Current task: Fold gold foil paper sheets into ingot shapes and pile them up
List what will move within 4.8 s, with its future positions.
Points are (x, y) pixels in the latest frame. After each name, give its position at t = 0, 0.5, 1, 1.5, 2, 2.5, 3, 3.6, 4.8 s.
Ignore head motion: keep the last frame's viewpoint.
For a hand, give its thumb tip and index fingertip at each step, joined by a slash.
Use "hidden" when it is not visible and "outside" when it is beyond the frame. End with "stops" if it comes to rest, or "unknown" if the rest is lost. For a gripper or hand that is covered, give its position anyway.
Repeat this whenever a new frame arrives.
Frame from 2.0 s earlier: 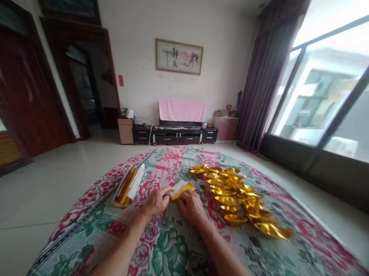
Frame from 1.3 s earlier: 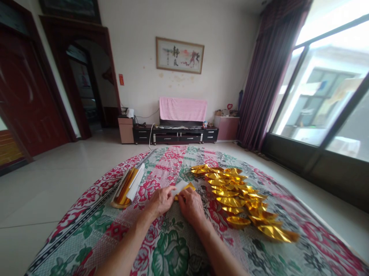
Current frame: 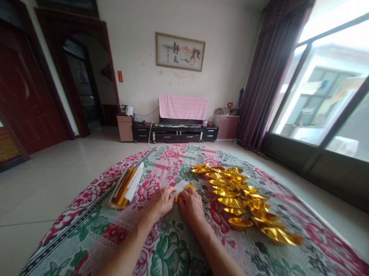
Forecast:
gold foil paper sheet: (183, 189) (183, 188) (182, 189) (182, 189) (182, 188) (182, 189) (183, 189) (182, 191) (182, 198)
left hand: (171, 196)/(176, 191) (172, 196)/(176, 192) (169, 193)/(174, 190) (172, 197)/(174, 191) (171, 197)/(175, 192) (172, 198)/(177, 197) (176, 197)/(177, 196) (176, 198)/(179, 199) (175, 195)/(182, 186)
right hand: (181, 196)/(179, 199) (180, 196)/(178, 199) (180, 196)/(179, 200) (180, 196)/(178, 200) (181, 197)/(178, 199) (183, 198)/(179, 198) (185, 198)/(180, 199) (192, 191)/(190, 184) (189, 193)/(191, 183)

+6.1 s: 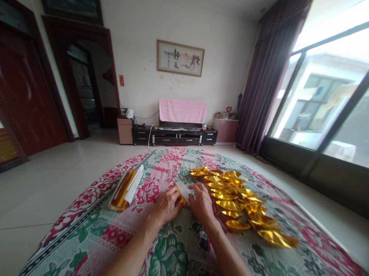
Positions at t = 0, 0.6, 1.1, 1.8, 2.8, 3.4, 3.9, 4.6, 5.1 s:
left hand: (183, 201)/(184, 201) (174, 206)/(182, 203) (177, 203)/(182, 204) (177, 203)/(182, 201) (175, 204)/(183, 199) (177, 198)/(181, 198) (176, 202)/(180, 199) (179, 203)/(184, 204) (178, 206)/(185, 207)
right hand: (193, 195)/(188, 189) (191, 205)/(184, 207) (188, 211)/(183, 207) (195, 208)/(184, 202) (193, 201)/(185, 199) (193, 206)/(187, 200) (190, 202)/(186, 200) (195, 207)/(187, 203) (193, 203)/(186, 206)

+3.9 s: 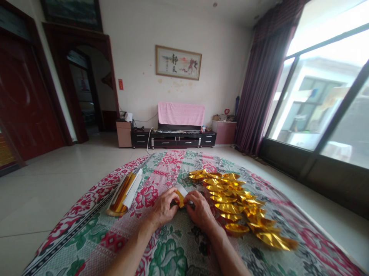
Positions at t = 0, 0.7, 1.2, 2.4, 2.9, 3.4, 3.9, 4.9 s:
left hand: (175, 206)/(179, 203) (178, 207)/(183, 208) (177, 210)/(184, 211) (172, 203)/(179, 201) (173, 209)/(181, 204) (176, 207)/(179, 205) (177, 203)/(178, 205) (179, 210)/(181, 210)
right hand: (189, 205)/(185, 203) (194, 210)/(186, 206) (192, 207)/(185, 209) (195, 215)/(185, 211) (193, 216)/(184, 212) (191, 217)/(183, 212) (187, 216)/(185, 212) (190, 213)/(185, 212)

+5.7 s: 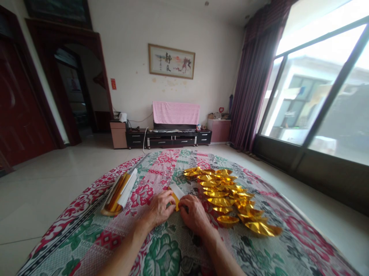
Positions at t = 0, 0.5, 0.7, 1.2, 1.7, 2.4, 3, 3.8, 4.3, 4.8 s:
left hand: (173, 205)/(175, 207) (167, 208)/(177, 199) (168, 206)/(177, 201) (173, 201)/(179, 200) (170, 201)/(177, 197) (171, 206)/(177, 207) (174, 210)/(177, 211) (176, 205)/(176, 207) stops

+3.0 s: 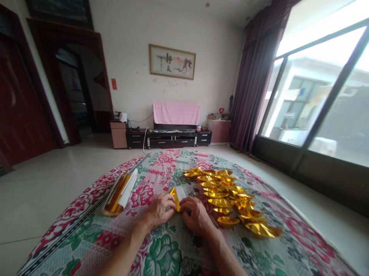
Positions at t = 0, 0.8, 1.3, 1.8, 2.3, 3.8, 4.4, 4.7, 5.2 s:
left hand: (174, 210)/(177, 211) (176, 205)/(176, 208) (176, 205)/(176, 207) (177, 205)/(175, 207) (176, 204)/(174, 206) (175, 204)/(175, 206) stops

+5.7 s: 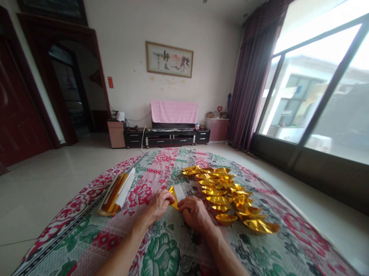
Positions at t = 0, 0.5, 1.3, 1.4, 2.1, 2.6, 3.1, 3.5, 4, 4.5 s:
left hand: (167, 200)/(174, 203) (176, 203)/(173, 203) (171, 202)/(174, 203) (172, 203)/(173, 203) (160, 197)/(165, 197) (168, 201)/(170, 202) (168, 198)/(172, 199) stops
right hand: (186, 210)/(178, 214) (186, 210)/(178, 215) (186, 210)/(178, 214) (186, 211)/(177, 212) (185, 211)/(176, 214) (182, 209)/(172, 202) (183, 210)/(176, 204) (180, 209)/(174, 205) (180, 202)/(176, 198) (177, 199)/(177, 205)

